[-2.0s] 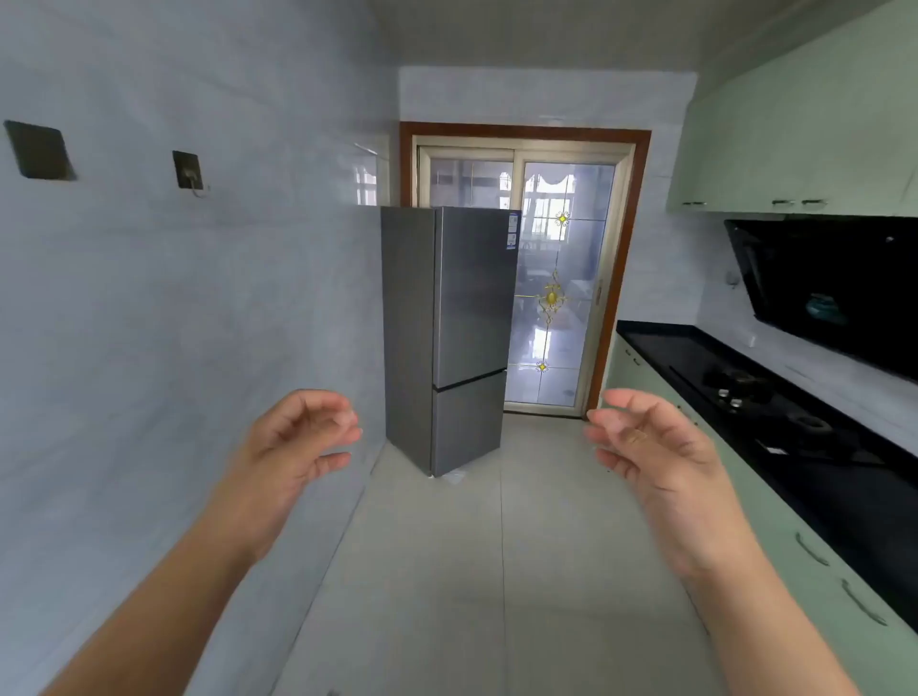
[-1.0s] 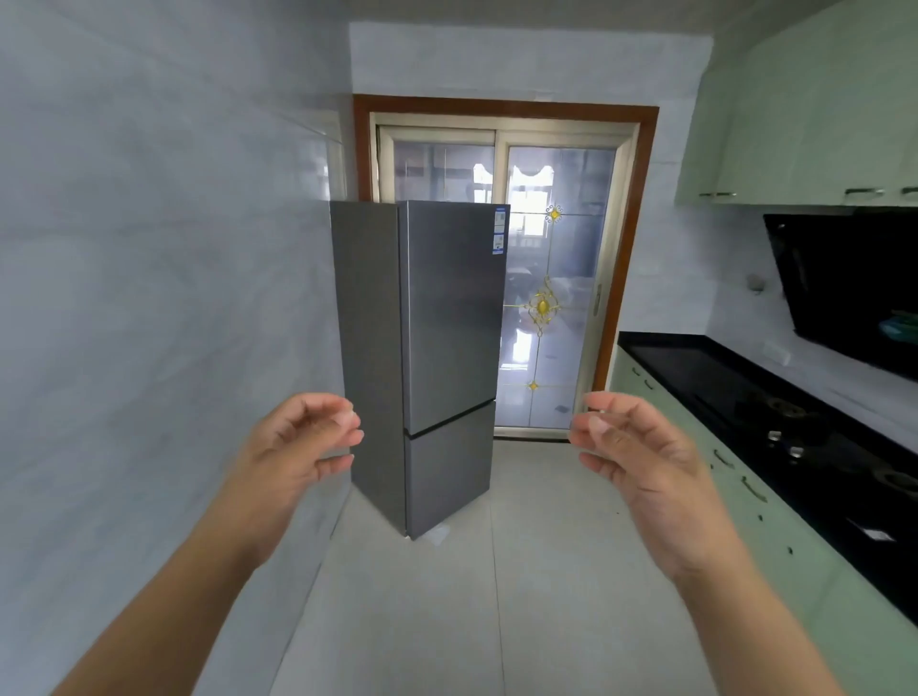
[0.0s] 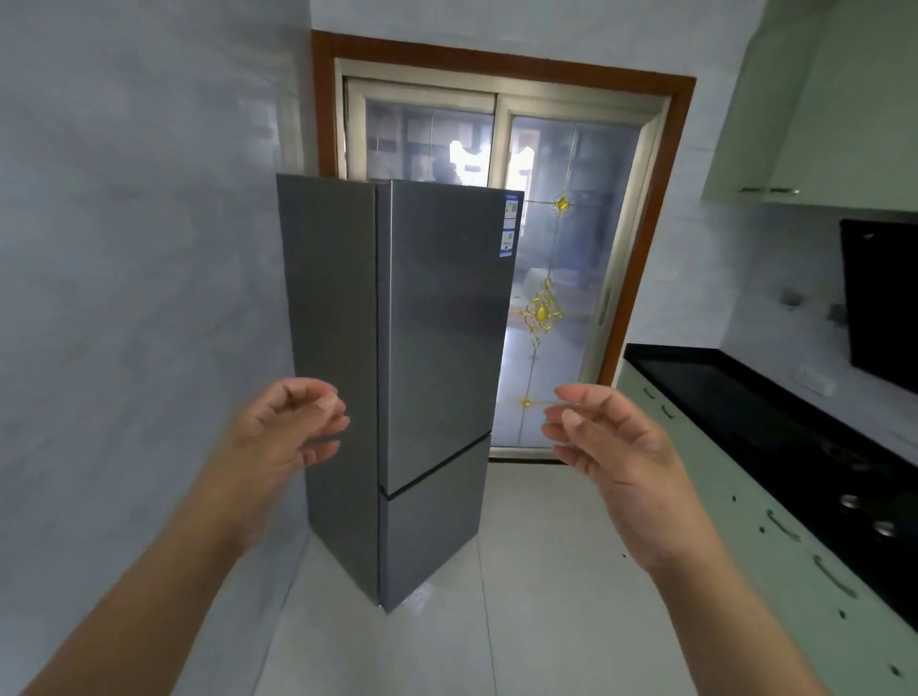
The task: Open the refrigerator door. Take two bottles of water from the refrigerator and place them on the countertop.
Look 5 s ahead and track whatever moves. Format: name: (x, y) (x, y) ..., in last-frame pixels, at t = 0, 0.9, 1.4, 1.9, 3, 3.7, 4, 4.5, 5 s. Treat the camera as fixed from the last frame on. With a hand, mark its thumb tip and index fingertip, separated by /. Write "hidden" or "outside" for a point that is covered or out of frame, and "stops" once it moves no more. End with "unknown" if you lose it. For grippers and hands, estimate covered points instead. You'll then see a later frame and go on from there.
gray upper refrigerator door: (446, 329) (446, 329) (446, 329) (446, 329) (460, 332) (516, 358) (532, 357) (518, 275) (518, 275)
left hand: (335, 403)/(334, 397) (336, 301)/(335, 301) (339, 254)/(338, 252) (351, 232)/(348, 229) (333, 226)/(336, 227) (425, 248)/(425, 247) (466, 263)/(467, 264) (448, 269)/(450, 268) (420, 257)/(424, 258)
right hand: (565, 422)/(556, 401) (437, 290)/(433, 290) (406, 250)/(406, 244) (391, 187)/(390, 173) (394, 195)/(392, 185) (524, 202)/(527, 186) (578, 219)/(602, 195) (579, 233)/(588, 221) (497, 246)/(495, 243)

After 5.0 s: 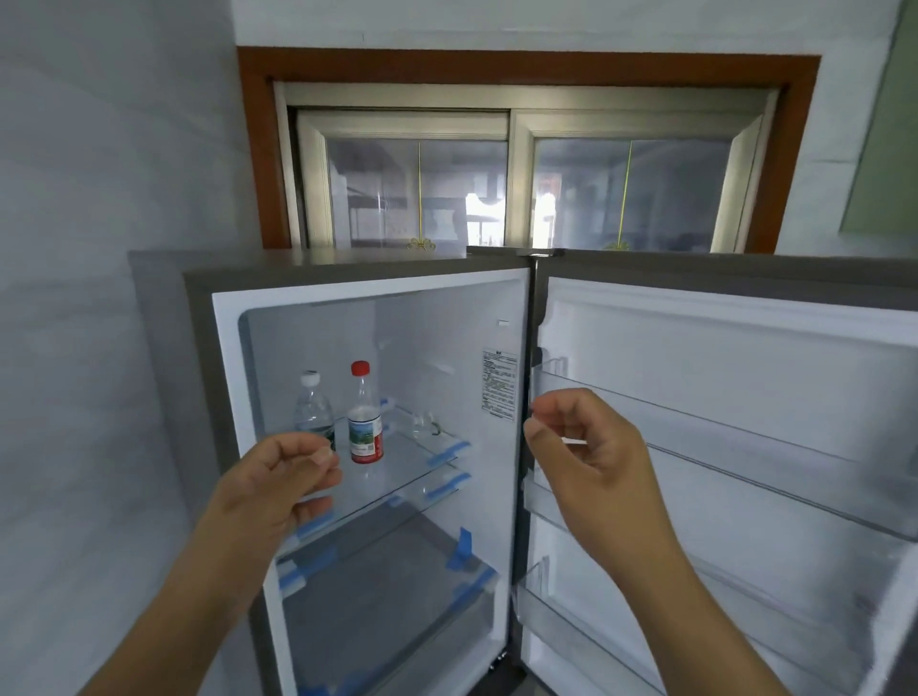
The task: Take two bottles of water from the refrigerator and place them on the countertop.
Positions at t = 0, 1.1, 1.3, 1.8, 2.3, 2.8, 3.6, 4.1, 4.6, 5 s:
water bottle with white cap and green label: (314, 418) (314, 418) (314, 418) (330, 432) (353, 432) (391, 457) (558, 669) outside hidden hidden
water bottle with red cap and red label: (364, 418) (364, 418) (364, 418) (367, 422) (386, 426) (421, 450) (619, 642) outside hidden hidden
left hand: (320, 453)/(333, 452) (326, 362)/(296, 350) (328, 375)/(300, 364) (329, 385)/(301, 388) (346, 386)/(326, 382) (378, 413)/(370, 406) (585, 609)/(577, 568) outside unknown
right hand: (532, 422)/(528, 414) (380, 362)/(382, 350) (357, 369)/(361, 352) (352, 382)/(358, 375) (369, 374)/(369, 365) (405, 391)/(403, 381) (607, 542)/(610, 516) outside unknown

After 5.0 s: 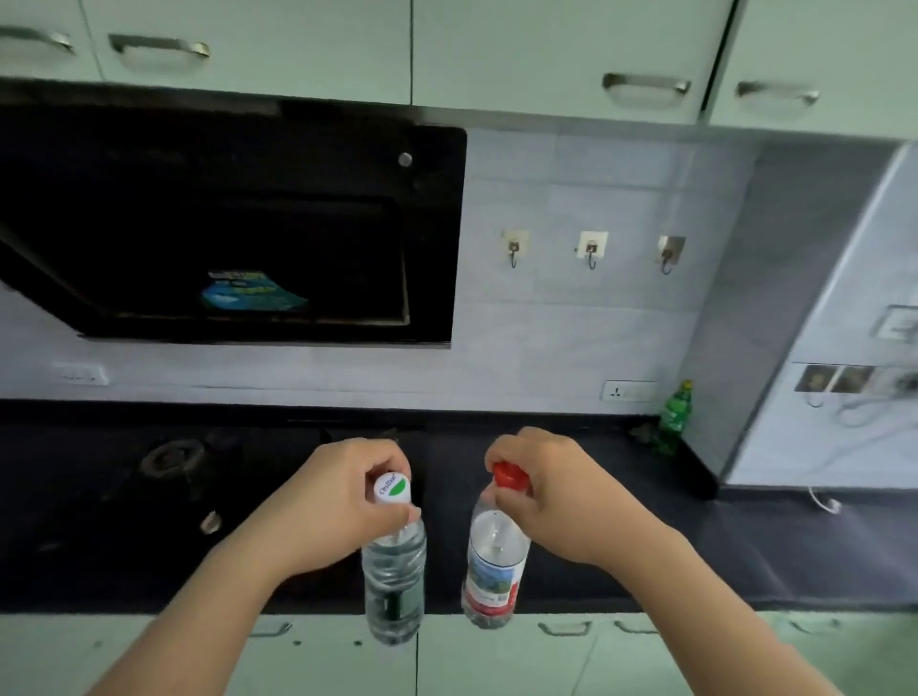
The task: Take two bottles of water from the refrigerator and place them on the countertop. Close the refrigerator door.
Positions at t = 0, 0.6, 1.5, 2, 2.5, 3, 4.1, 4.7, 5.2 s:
water bottle with white cap and green label: (394, 568) (532, 442) (520, 443) (514, 453) (516, 451) (531, 440) hidden hidden hidden
water bottle with red cap and red label: (496, 557) (607, 457) (582, 446) (577, 461) (581, 458) (596, 445) hidden hidden hidden
left hand: (420, 512)/(407, 500) (542, 416)/(537, 408) (523, 430)/(525, 420) (517, 437)/(516, 430) (519, 430)/(505, 421) (501, 402)/(491, 401) outside unknown
right hand: (487, 489)/(496, 480) (610, 417)/(611, 413) (585, 418)/(582, 419) (579, 438)/(573, 434) (579, 439)/(580, 426) (592, 408)/(595, 401) outside outside outside

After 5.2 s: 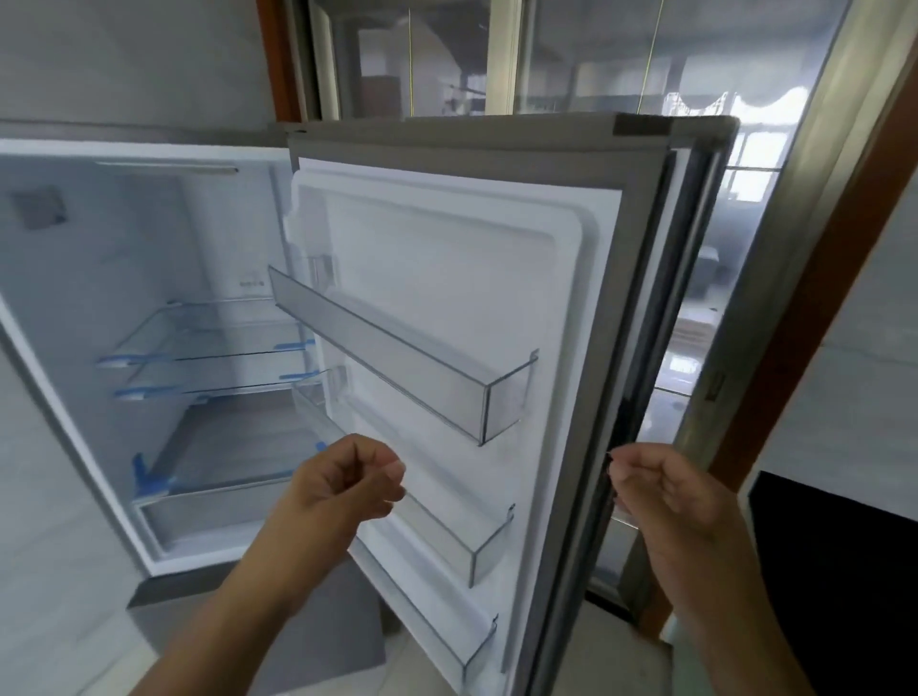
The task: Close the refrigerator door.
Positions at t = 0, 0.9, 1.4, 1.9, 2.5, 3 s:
gray upper refrigerator door: (459, 416) (443, 441) (301, 462) (43, 429) outside (3, 309)
left hand: (401, 474)/(397, 478) (304, 575)/(291, 584) outside outside outside outside
right hand: (613, 467)/(604, 463) (569, 478)/(590, 433) (221, 632)/(300, 538) outside outside outside

